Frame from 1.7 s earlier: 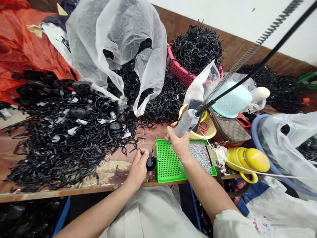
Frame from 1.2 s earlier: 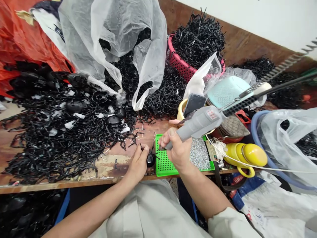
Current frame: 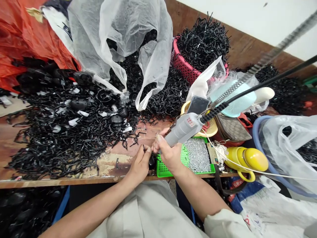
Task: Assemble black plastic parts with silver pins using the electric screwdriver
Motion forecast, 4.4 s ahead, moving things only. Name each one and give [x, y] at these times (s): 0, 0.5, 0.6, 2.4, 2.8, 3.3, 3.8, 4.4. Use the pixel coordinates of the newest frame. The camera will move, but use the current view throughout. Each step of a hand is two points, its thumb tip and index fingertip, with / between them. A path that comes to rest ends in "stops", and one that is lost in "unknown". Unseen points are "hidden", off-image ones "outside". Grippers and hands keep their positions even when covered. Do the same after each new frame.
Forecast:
grey electric screwdriver: [180, 132] [201, 120] [199, 119] hidden [110, 137] [151, 117] [146, 121] [146, 121]
right hand: [157, 138]/[160, 135] [179, 122]/[183, 120] [177, 123]/[180, 121] unknown

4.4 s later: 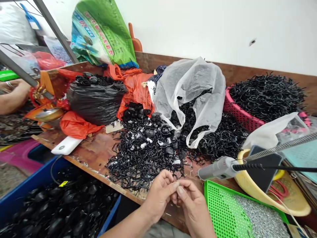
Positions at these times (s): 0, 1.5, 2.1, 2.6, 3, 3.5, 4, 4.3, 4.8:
round black plastic shell: hidden hidden hidden hidden hidden hidden hidden [178, 171] [166, 200]
small white gearbox: hidden [165, 177] [162, 171] [168, 176] [167, 183] [168, 179] [183, 186] [187, 186] [166, 195]
left hand: [179, 183]/[174, 184] [167, 181]/[168, 172] [162, 176]/[165, 169] [168, 182]/[169, 175] [166, 188]/[171, 180] [169, 185]/[172, 179] [170, 149]/[181, 146] [180, 176]/[181, 161] [166, 192]/[170, 189]
right hand: [179, 188]/[176, 187] [171, 179]/[168, 177] [171, 178]/[171, 179] [174, 176]/[173, 178] [172, 187]/[168, 185] [173, 188]/[168, 178] [186, 195]/[187, 183] [189, 196]/[192, 182] [169, 207]/[169, 189]

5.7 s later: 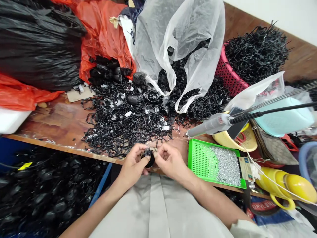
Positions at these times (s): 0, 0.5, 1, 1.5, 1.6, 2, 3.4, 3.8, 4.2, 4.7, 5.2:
round black plastic shell: [148, 157] [145, 159] [151, 156] [153, 159] [157, 162] [157, 159] [154, 164] [155, 156] [151, 153] [152, 156] [142, 157]
small white gearbox: hidden hidden hidden hidden hidden [155, 153] [154, 162] [152, 157] [150, 152] [151, 154] [141, 155]
thin black plastic leg piece: hidden hidden [160, 139] [168, 145] [158, 145] [158, 148] hidden hidden hidden hidden hidden
thin black plastic leg piece: hidden hidden hidden hidden hidden hidden [170, 142] [159, 146] [157, 144] [153, 147] hidden
left hand: [152, 157]/[149, 152] [152, 159]/[147, 155] [153, 157]/[153, 149] [157, 159]/[158, 151] [160, 159]/[160, 151] [161, 157]/[156, 152] [155, 154]/[156, 155] [152, 150]/[156, 149] [149, 146]/[149, 145] [150, 145]/[151, 146] unknown
right hand: [156, 155]/[160, 157] [158, 151]/[154, 147] [162, 142]/[161, 137] [170, 143]/[170, 140] [163, 145]/[165, 147] [160, 146]/[164, 153] [176, 138]/[172, 135] [162, 145]/[161, 144] [165, 144]/[162, 144] [158, 153]/[155, 153] [161, 148]/[159, 148]

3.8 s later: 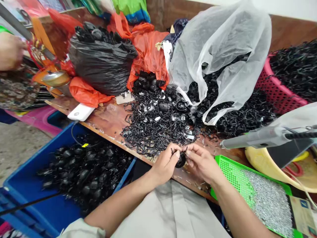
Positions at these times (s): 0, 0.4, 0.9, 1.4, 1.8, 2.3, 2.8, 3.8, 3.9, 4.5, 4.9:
round black plastic shell: [180, 159] [176, 156] [176, 158] [167, 157] [160, 156] [183, 161] [173, 153] [175, 158] [175, 158] [172, 152] [177, 161]
small white gearbox: [176, 159] [175, 154] [176, 156] [166, 154] [159, 153] [166, 152] [173, 151] hidden hidden hidden hidden
small black plastic cover: hidden hidden hidden hidden hidden hidden [186, 155] [178, 154] [177, 155] [173, 150] [178, 159]
left hand: [178, 153]/[181, 152] [175, 148]/[174, 148] [176, 148]/[176, 149] unknown
right hand: [188, 150]/[186, 149] [190, 150]/[187, 149] [184, 156]/[180, 156] [185, 153]/[183, 152] [177, 135]/[174, 126] [196, 135]/[193, 130] [192, 154]/[186, 150] [178, 168]/[176, 145] [178, 167]/[175, 145] [190, 164]/[185, 157] [182, 166]/[180, 162]

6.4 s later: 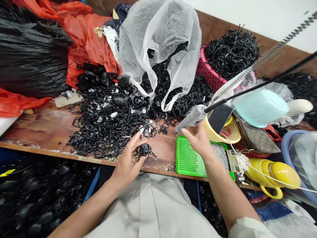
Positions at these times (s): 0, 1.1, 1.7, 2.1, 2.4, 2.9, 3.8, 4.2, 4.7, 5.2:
grey electric screwdriver: hidden [222, 126] [241, 134] [216, 131] [223, 133] [232, 136] [247, 134] [233, 134] [236, 136] [217, 131]
round black plastic shell: [144, 151] [175, 147] [174, 147] [173, 148] [173, 147] [173, 148] [179, 146] [176, 148] [175, 149] [174, 150]
small black plastic cover: [145, 148] [172, 143] [171, 144] [170, 144] [171, 144] [171, 143] [176, 141] [174, 143] [173, 145] [172, 146]
left hand: [145, 156]/[139, 135] [181, 145]/[174, 143] [179, 144]/[173, 143] [179, 145]/[173, 144] [179, 146]/[173, 144] [178, 145]/[172, 145] [185, 144]/[178, 143] [182, 146]/[175, 145] [182, 147]/[175, 145] [180, 147]/[173, 146]

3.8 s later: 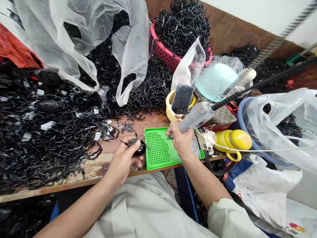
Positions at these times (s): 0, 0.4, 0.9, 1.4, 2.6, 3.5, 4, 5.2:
grey electric screwdriver: [193, 118] [184, 120] [178, 124] [164, 123] [175, 123] [182, 116] [180, 117] hidden
round black plastic shell: [138, 147] [138, 150] [137, 150] [136, 153] [139, 160] [133, 161] [136, 159] [43, 203]
small black plastic cover: [134, 142] [134, 144] [134, 146] [133, 149] hidden hidden [136, 157] hidden
left hand: [143, 144]/[139, 143] [143, 145]/[138, 146] [143, 146]/[138, 145] [141, 148]/[136, 148] [138, 149]/[137, 153] [135, 151]/[133, 153] [145, 158]/[138, 152] [57, 207]/[51, 190]
right hand: [173, 124]/[175, 122] [165, 127]/[170, 124] [150, 134]/[153, 125] [143, 135]/[144, 132] [147, 133]/[150, 124] [164, 122]/[168, 117] [163, 124]/[167, 121] unknown

